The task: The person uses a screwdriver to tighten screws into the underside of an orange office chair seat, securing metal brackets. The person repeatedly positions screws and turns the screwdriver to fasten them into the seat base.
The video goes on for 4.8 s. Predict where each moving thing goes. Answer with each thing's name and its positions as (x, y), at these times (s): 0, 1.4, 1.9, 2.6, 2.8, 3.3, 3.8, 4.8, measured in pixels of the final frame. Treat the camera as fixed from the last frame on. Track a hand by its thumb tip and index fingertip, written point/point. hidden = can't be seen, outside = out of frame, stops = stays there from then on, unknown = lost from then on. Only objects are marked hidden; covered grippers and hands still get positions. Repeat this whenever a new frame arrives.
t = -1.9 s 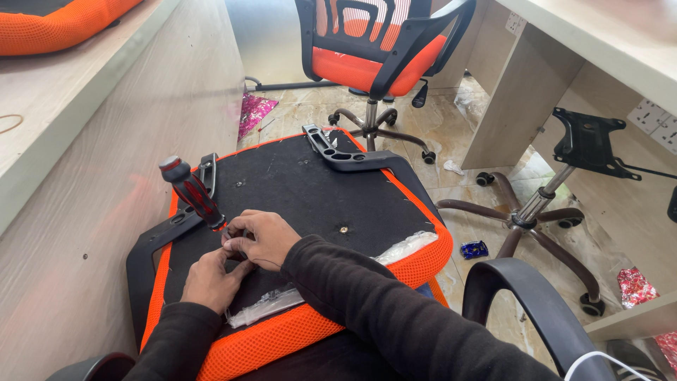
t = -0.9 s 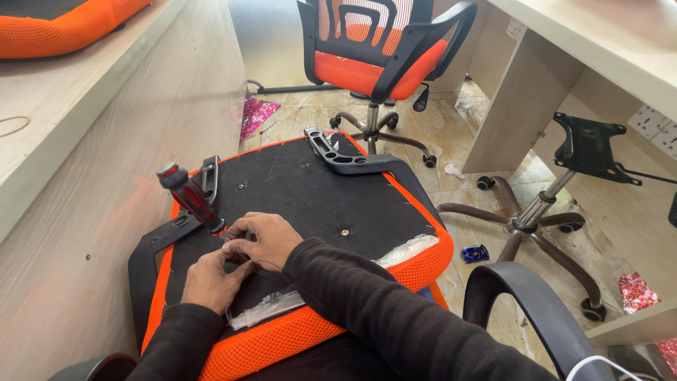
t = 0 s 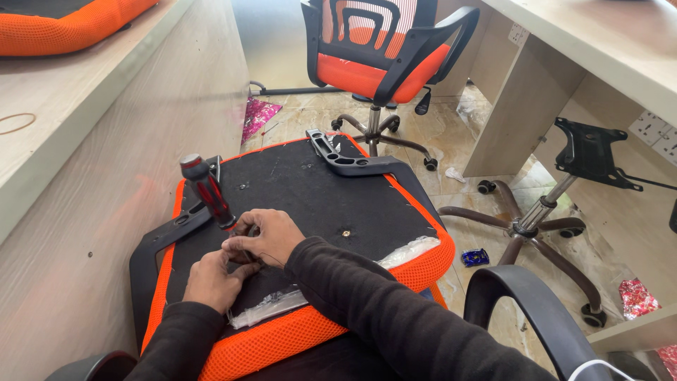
red and black screwdriver: (219, 208) (222, 207) (230, 203) (222, 207) (211, 213) (231, 177) (262, 164) (332, 147)
left hand: (256, 265)/(249, 260) (257, 266)/(247, 267) (255, 267)/(248, 267) (254, 265)/(249, 263) (257, 268)/(247, 265) (257, 261)/(256, 250) (301, 271)/(302, 259) (349, 241)/(352, 230)
right hand: (229, 245)/(240, 238) (224, 249)/(243, 239) (225, 244)/(241, 238) (227, 239)/(225, 237) (230, 242)/(233, 234) (249, 207)/(239, 208) (277, 192)/(270, 199) (335, 174)/(331, 182)

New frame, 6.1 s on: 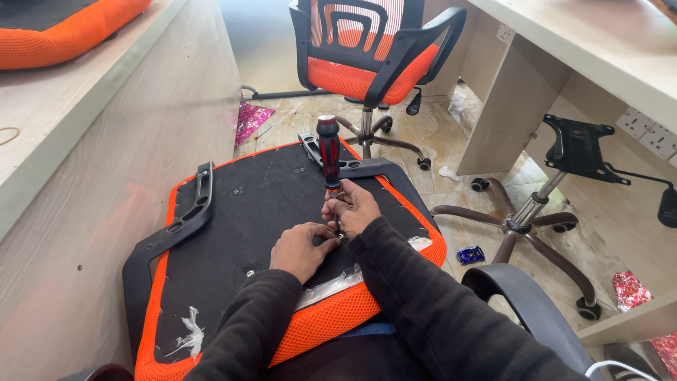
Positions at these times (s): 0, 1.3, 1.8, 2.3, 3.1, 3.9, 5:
red and black screwdriver: (332, 171) (336, 166) (334, 171) (327, 173) (315, 178) (331, 172) (323, 168)
left hand: (337, 243)/(333, 239) (332, 234)/(328, 229) (340, 238)/(331, 232) (340, 236)/(329, 229) (336, 234)/(331, 227) stops
right hand: (329, 201)/(327, 198) (330, 204)/(331, 195) (332, 208)/(331, 200) (327, 212)/(330, 202) (311, 203)/(325, 178) (332, 180)/(320, 188) (327, 186)/(317, 181)

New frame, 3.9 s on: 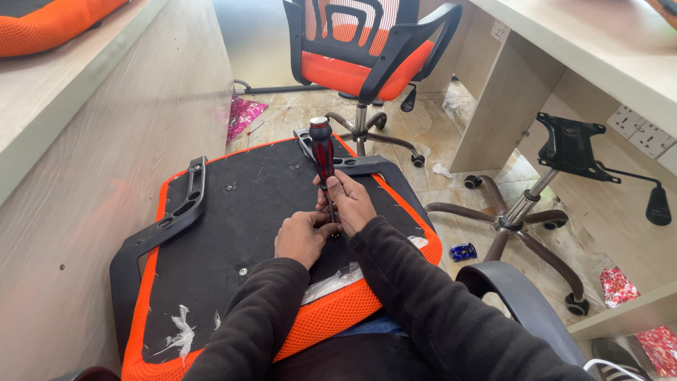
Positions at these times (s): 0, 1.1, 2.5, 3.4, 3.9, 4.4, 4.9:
right hand: (327, 177)/(315, 184) (322, 183)/(312, 177) (321, 199)/(322, 195) (322, 200)/(322, 197) (325, 202)/(328, 195) (328, 201)/(330, 195) (326, 197)/(323, 192)

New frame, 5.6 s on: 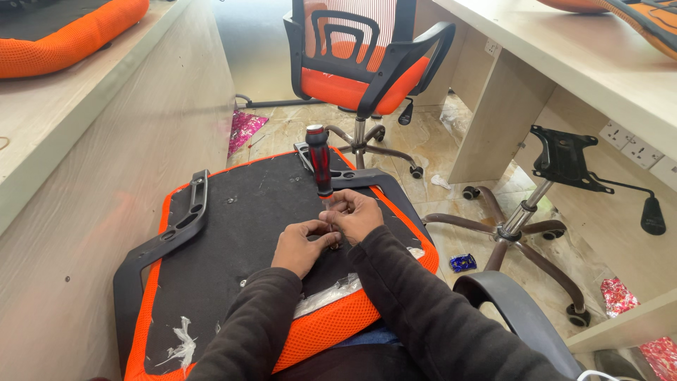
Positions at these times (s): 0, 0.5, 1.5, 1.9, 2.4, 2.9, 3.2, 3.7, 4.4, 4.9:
red and black screwdriver: (323, 178) (330, 174) (321, 175) (309, 182) (328, 176) (320, 175) (315, 185) (311, 212) (286, 266) (286, 266)
left hand: (336, 239)/(331, 233) (335, 233)/(335, 224) (339, 247)/(331, 239) (337, 238)/(333, 233) (340, 238)/(338, 231) (333, 240)/(334, 232) (331, 244)/(327, 232) (302, 219)/(307, 214) (267, 206)/(276, 198) (282, 210)/(292, 207)
right hand: (325, 215)/(327, 204) (330, 209)/(325, 205) (323, 207)/(315, 206) (321, 213)/(319, 206) (323, 212)/(321, 207) (332, 204)/(323, 203) (333, 208)/(325, 206) (331, 224)/(326, 223) (283, 244)/(287, 242) (309, 230)/(312, 236)

